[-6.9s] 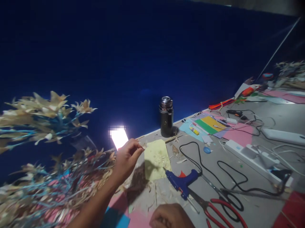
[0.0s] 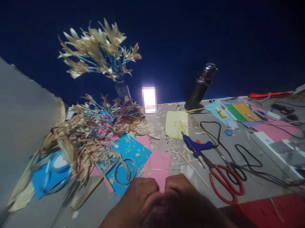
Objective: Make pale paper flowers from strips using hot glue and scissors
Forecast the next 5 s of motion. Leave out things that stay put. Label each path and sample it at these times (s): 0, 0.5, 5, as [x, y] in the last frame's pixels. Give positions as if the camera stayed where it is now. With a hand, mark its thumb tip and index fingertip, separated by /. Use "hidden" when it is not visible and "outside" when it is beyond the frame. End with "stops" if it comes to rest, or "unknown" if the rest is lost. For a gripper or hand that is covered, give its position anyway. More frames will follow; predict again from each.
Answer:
right hand: [160, 196]/[168, 204] [158, 195]/[168, 200] [164, 194]/[170, 196]

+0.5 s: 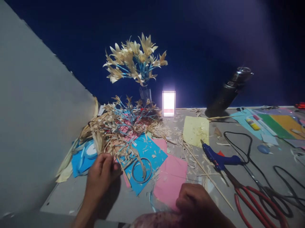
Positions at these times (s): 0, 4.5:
right hand: [174, 200]/[185, 210] [182, 201]/[187, 205]

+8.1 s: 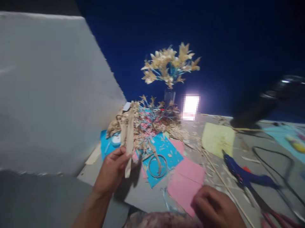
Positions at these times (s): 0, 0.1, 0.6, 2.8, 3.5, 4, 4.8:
pale dried husk strip: [130, 143] [159, 155] [208, 172] hidden hidden [192, 164] [192, 165]
black-handled scissors: [302, 218] [302, 218] [302, 218] [302, 218] [302, 218] outside outside
left hand: [131, 153]/[127, 157] [158, 164]/[150, 169] [203, 177]/[195, 179] unknown
right hand: [193, 196]/[193, 201] [191, 194]/[189, 184] [198, 171]/[202, 177] outside [223, 191]/[223, 198] outside outside

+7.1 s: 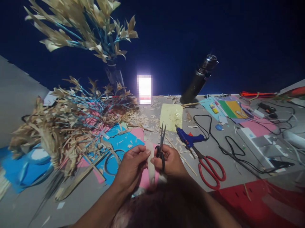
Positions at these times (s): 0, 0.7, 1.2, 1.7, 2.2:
pale dried husk strip: [151, 162] [148, 150] [148, 146] [141, 137] [145, 138]
black-handled scissors: [161, 148] [164, 144] [168, 143] [150, 158] [147, 157]
left hand: [153, 151]/[147, 152] [153, 149]/[150, 151] [144, 143]/[140, 146] [138, 138]/[131, 141] [143, 140]/[137, 143]
right hand: [150, 161]/[155, 157] [159, 154]/[159, 151] [159, 146]/[162, 140] [149, 174]/[148, 171] [142, 171]/[148, 172]

